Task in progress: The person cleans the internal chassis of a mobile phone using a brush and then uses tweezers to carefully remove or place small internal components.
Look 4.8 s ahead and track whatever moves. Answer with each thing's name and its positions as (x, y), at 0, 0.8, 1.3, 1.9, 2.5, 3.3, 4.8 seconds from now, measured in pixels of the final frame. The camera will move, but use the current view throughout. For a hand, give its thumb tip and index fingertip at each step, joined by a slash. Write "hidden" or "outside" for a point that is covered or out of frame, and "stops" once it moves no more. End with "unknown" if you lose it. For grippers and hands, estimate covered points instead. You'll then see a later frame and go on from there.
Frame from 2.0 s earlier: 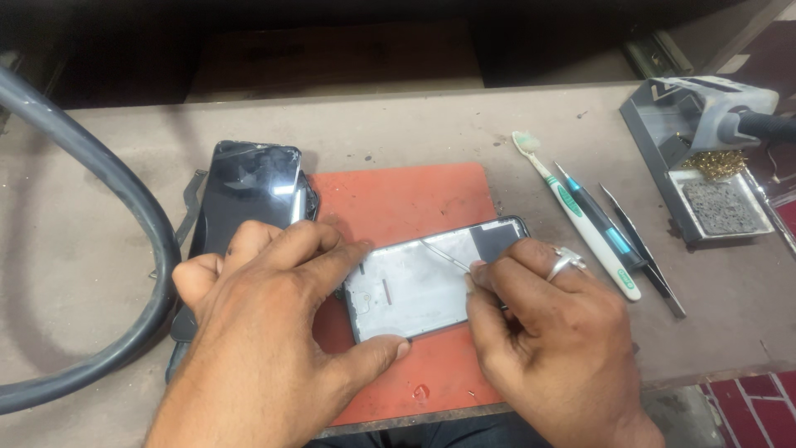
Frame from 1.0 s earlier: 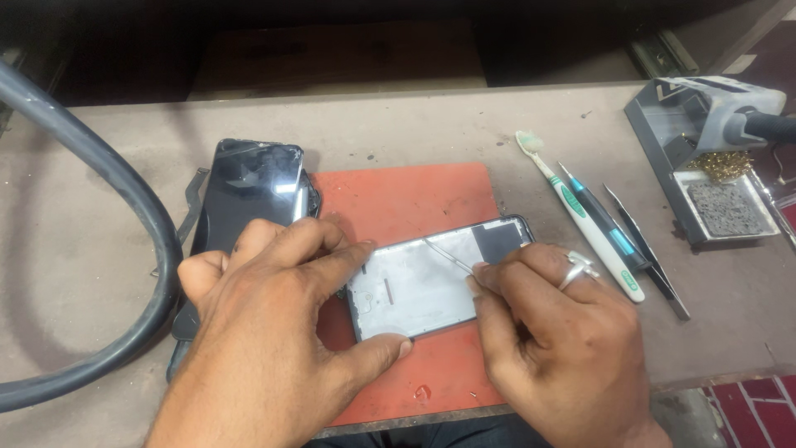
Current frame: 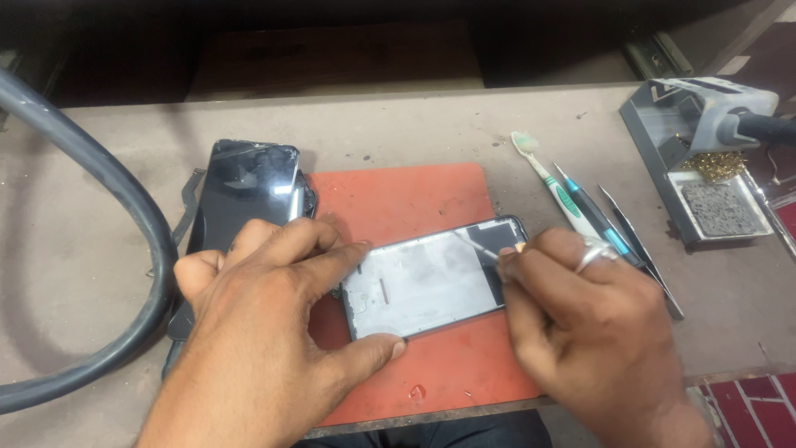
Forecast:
curved silver tweezers: (498, 259) (508, 261) (509, 261) (511, 261) (533, 260) (512, 259) (521, 257)
right hand: (512, 277)/(512, 273) (514, 275)/(518, 267) (515, 273)/(519, 268) (517, 275)/(520, 271) (537, 272)/(543, 270) (518, 268)/(523, 261) (522, 264)/(533, 262)

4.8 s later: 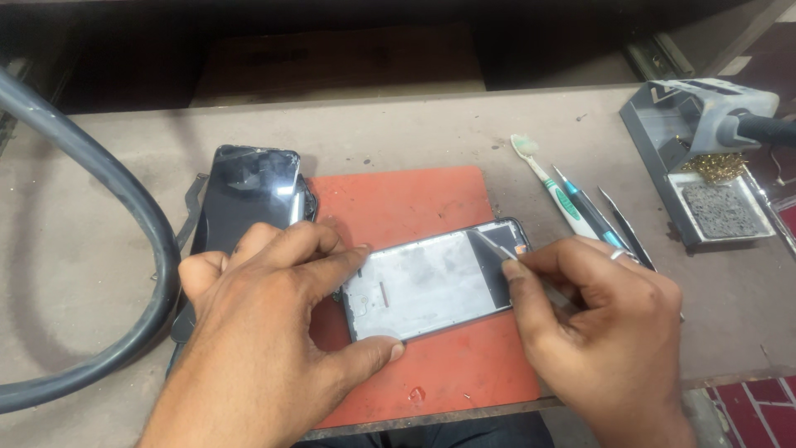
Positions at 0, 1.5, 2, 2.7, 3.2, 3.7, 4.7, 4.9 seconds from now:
curved silver tweezers: (517, 260) (520, 261) (524, 260) (546, 260) (529, 258) (554, 262) (413, 282) (408, 286)
left hand: (388, 361)/(356, 271) (388, 360)/(354, 272) (391, 358)/(358, 268) (388, 359)/(355, 266) (387, 362)/(352, 269) (384, 363)/(351, 272) (381, 360)/(330, 217) (378, 354)/(326, 216)
right hand: (518, 266)/(530, 264) (521, 270)/(529, 269) (525, 265)/(535, 270) (538, 264)/(550, 266) (525, 258)/(534, 257) (543, 255)/(548, 256) (422, 294)/(422, 279) (412, 291)/(413, 283)

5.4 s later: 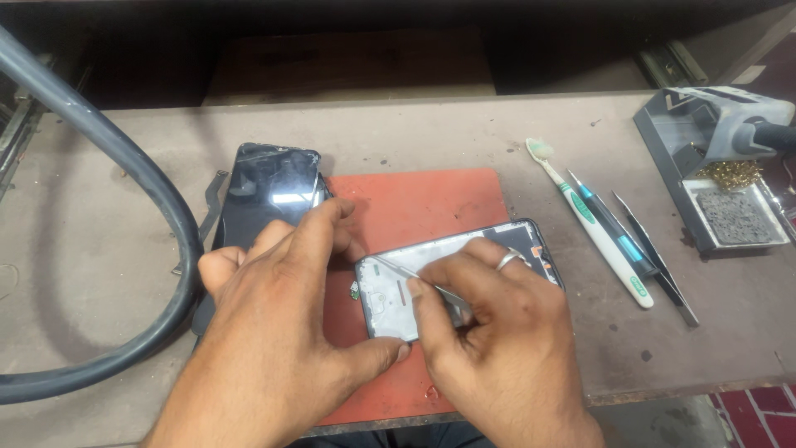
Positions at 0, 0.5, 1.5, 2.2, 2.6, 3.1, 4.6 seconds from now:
curved silver tweezers: (425, 284) (416, 292) (412, 296) (421, 287) (411, 292) (415, 290) (417, 284)
right hand: (420, 285)/(428, 285) (417, 293)/(423, 299) (413, 300)/(422, 306) (422, 294)/(435, 305) (409, 297)/(415, 301) (414, 292)/(416, 296) (417, 292)/(426, 302)

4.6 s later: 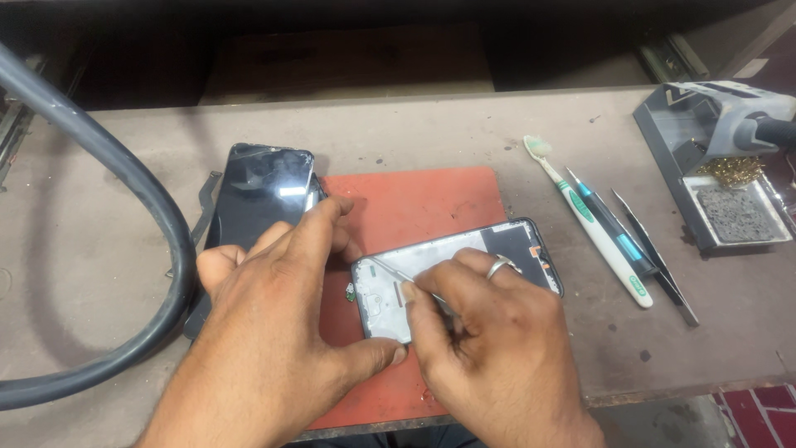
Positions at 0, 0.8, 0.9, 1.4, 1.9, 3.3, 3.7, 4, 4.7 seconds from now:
curved silver tweezers: (415, 284) (399, 293) (402, 294) (399, 292) (399, 292) (449, 290) (544, 261) (599, 247) (559, 255)
left hand: (393, 357)/(344, 221) (393, 355)/(345, 213) (394, 355)/(344, 213) (394, 355)/(345, 217) (393, 356)/(343, 215) (390, 356)/(349, 224) (391, 351)/(345, 223) (391, 347)/(348, 222) (368, 349)/(339, 225)
right hand: (415, 292)/(424, 302) (409, 307)/(422, 315) (411, 304)/(428, 318) (409, 302)/(432, 324) (408, 302)/(431, 325) (449, 294)/(459, 305) (538, 268)/(551, 269) (593, 250)/(608, 245) (581, 246)/(598, 231)

